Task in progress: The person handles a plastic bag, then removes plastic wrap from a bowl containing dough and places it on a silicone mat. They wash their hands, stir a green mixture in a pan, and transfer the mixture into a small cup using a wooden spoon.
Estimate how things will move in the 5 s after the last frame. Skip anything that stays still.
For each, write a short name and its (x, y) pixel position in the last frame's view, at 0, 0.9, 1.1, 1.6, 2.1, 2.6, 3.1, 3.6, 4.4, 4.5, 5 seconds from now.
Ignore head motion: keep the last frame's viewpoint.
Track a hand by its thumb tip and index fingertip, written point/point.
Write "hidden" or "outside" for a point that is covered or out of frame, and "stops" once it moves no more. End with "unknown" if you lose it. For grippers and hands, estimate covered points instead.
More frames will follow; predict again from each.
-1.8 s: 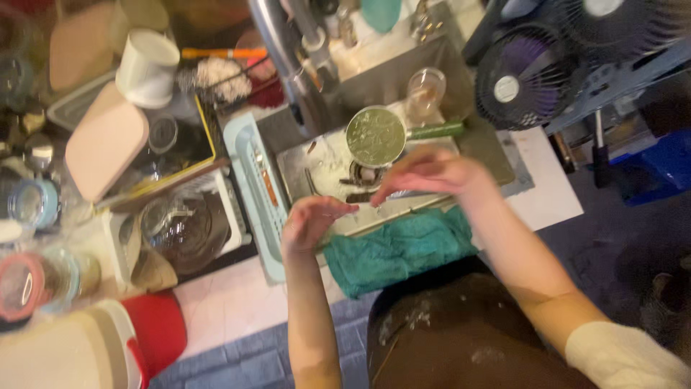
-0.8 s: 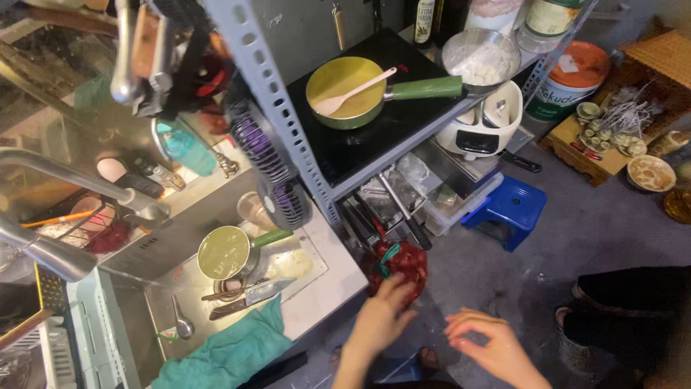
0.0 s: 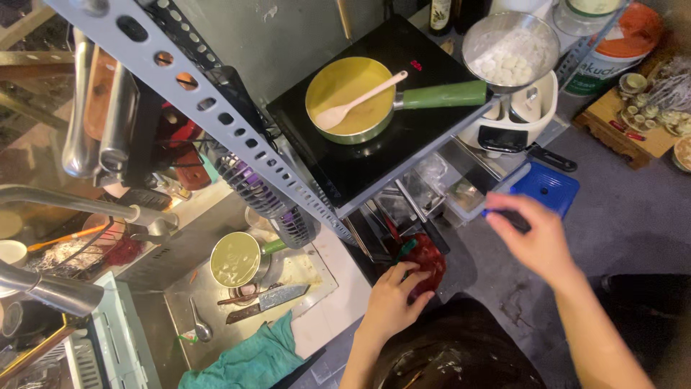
pale wooden spoon: (360, 100) (320, 107) (331, 78) (352, 93) (337, 106) (331, 110) (324, 110) (337, 110) hidden hidden hidden
yellow-lined saucepan with green handle: (352, 100) (352, 100) (355, 86) (352, 82) (352, 82) (352, 82) (352, 82) (346, 84) hidden hidden hidden
left hand: (431, 294)/(427, 274) (367, 57)/(357, 57) (338, 83)/(331, 80) (350, 94)/(349, 87) (330, 125)/(328, 118) (332, 139)/(329, 131) (324, 139)/(322, 132) (336, 134)/(333, 124) outside outside outside
right hand: (491, 219)/(491, 204) (448, 106)/(441, 78) (446, 106)/(440, 75) (522, 82)/(533, 58) (557, 81)/(565, 63) (427, 41)/(403, 41) (440, 52)/(425, 43) (437, 98)/(430, 76) (388, 335)/(376, 332) (398, 343)/(389, 336) (237, 372)/(224, 371)

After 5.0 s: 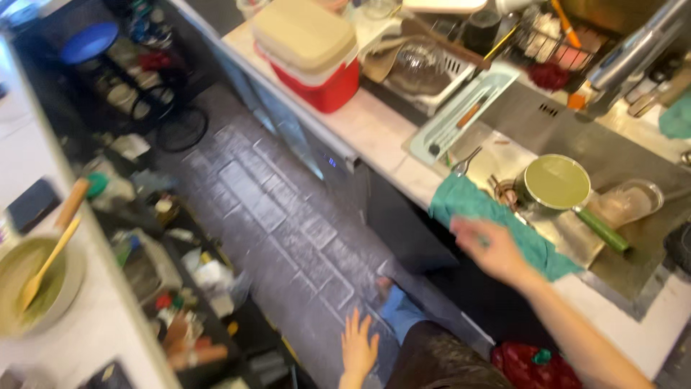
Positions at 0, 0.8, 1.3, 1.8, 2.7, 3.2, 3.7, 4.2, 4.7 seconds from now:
white paper cup: hidden outside (472, 44) (465, 48) (479, 72) (527, 119) (479, 149) (495, 161) (388, 62)
white paper cup: hidden hidden (473, 64) (465, 68) (438, 38) (419, 13) (508, 1) (524, 22) hidden
left hand: (378, 335)/(370, 315) (381, 110)/(390, 92) (451, 54)/outside (456, 54)/outside (427, 66)/outside (402, 42)/outside (497, 32)/outside (512, 38)/(504, 18) (379, 95)/(364, 44)
right hand: (467, 240)/(461, 227) outside (513, 87)/(506, 79) (500, 95)/(499, 91) (498, 77)/(515, 69) (582, 113)/(539, 72) (507, 160)/(494, 145) (521, 170)/(507, 156) (423, 89)/(397, 91)

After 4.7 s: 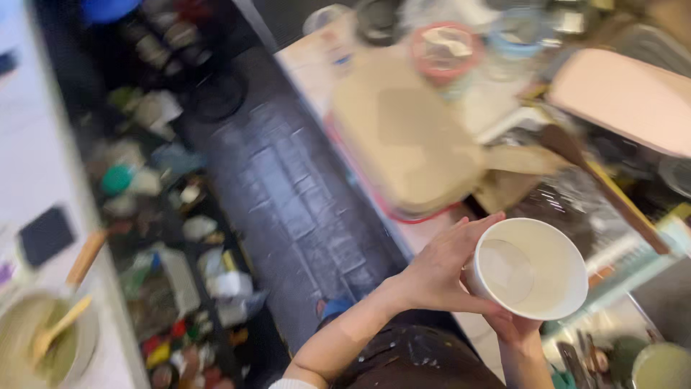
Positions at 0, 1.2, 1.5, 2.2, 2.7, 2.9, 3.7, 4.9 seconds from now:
white paper cup: (526, 269) outside stops
frying pan with wooden handle and green mixture: (41, 344) outside outside outside outside outside outside outside
yellow wooden spoon: (59, 327) (59, 327) (54, 328) outside outside outside outside (20, 385)
left hand: (496, 318)/(494, 223) (126, 331)/(84, 354) (90, 306)/(72, 308) outside outside outside outside outside
right hand: (549, 266)/(504, 236) (122, 242)/(108, 234) (148, 252)/(155, 247) (161, 283)/(164, 274) (172, 281)/(174, 272) (169, 281)/(172, 271) (171, 278)/(177, 270) (160, 276)/(164, 269)

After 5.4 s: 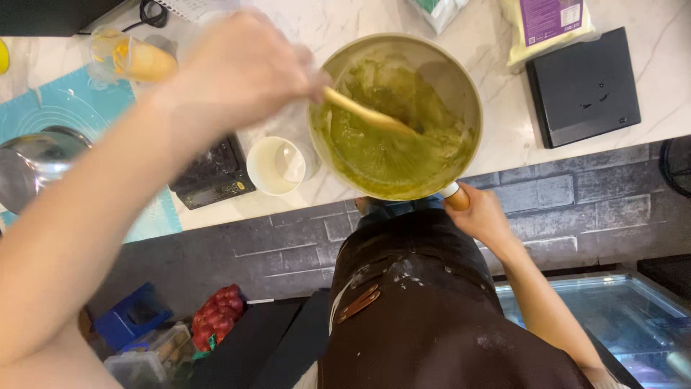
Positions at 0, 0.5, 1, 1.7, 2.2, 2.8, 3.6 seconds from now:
frying pan with wooden handle and green mixture: (395, 118) (399, 111) (405, 108) (402, 107) (401, 103) (411, 101) (407, 98)
yellow wooden spoon: (354, 108) (352, 140) (331, 92) (379, 136) (305, 63) (336, 170) (313, 169)
left hand: (293, 92)/(298, 89) (318, 123)/(317, 116) (296, 87)/(294, 83) (344, 112)/(338, 114) (274, 35)/(281, 30) (317, 183)/(313, 177) (278, 183)/(307, 163)
right hand: (443, 203)/(449, 187) (445, 199)/(454, 186) (444, 204)/(455, 193) (448, 198)/(457, 185) (459, 191)/(468, 176) (452, 201)/(463, 189) (450, 196)/(462, 190)

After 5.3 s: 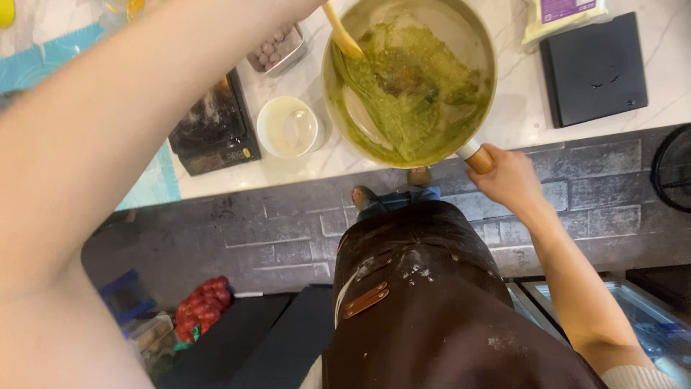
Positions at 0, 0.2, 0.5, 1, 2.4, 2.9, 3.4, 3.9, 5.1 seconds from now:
frying pan with wooden handle and green mixture: (409, 78) (412, 75) (422, 74) (425, 80) (414, 85) (408, 91) stops
yellow wooden spoon: hidden (336, 38) (331, 76) (347, 123) (344, 159) (348, 159) (356, 133) (353, 143) (326, 123)
right hand: (467, 171)/(475, 155) (466, 173)/(477, 159) (462, 177)/(474, 164) (453, 180)/(465, 175) (445, 185)/(456, 181) (440, 187)/(451, 184) (439, 190)/(451, 187) (439, 191)/(452, 189) (442, 188)/(453, 179)

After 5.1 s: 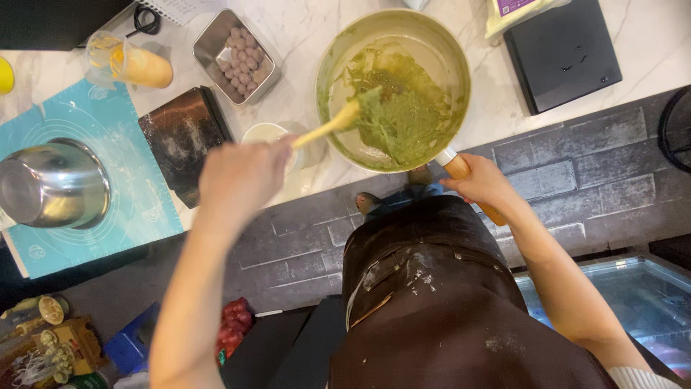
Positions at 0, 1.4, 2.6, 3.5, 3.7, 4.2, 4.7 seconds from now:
frying pan with wooden handle and green mixture: (394, 91) (376, 130) (382, 131) (385, 131) (383, 132) (388, 121) (383, 72)
yellow wooden spoon: (311, 135) (348, 70) (394, 110) (412, 110) (394, 108) (297, 81) (248, 179)
left hand: (286, 154)/(295, 139) (325, 72)/(336, 61) (365, 101)/(382, 96) (386, 99)/(403, 98) (360, 95)/(370, 94) (260, 81)/(270, 77) (244, 193)/(234, 199)
right hand: (442, 182)/(452, 171) (447, 195)/(450, 177) (456, 194)/(458, 176) (454, 201)/(461, 191) (447, 207)/(454, 201) (446, 220)/(461, 213) (387, 229)/(407, 216)

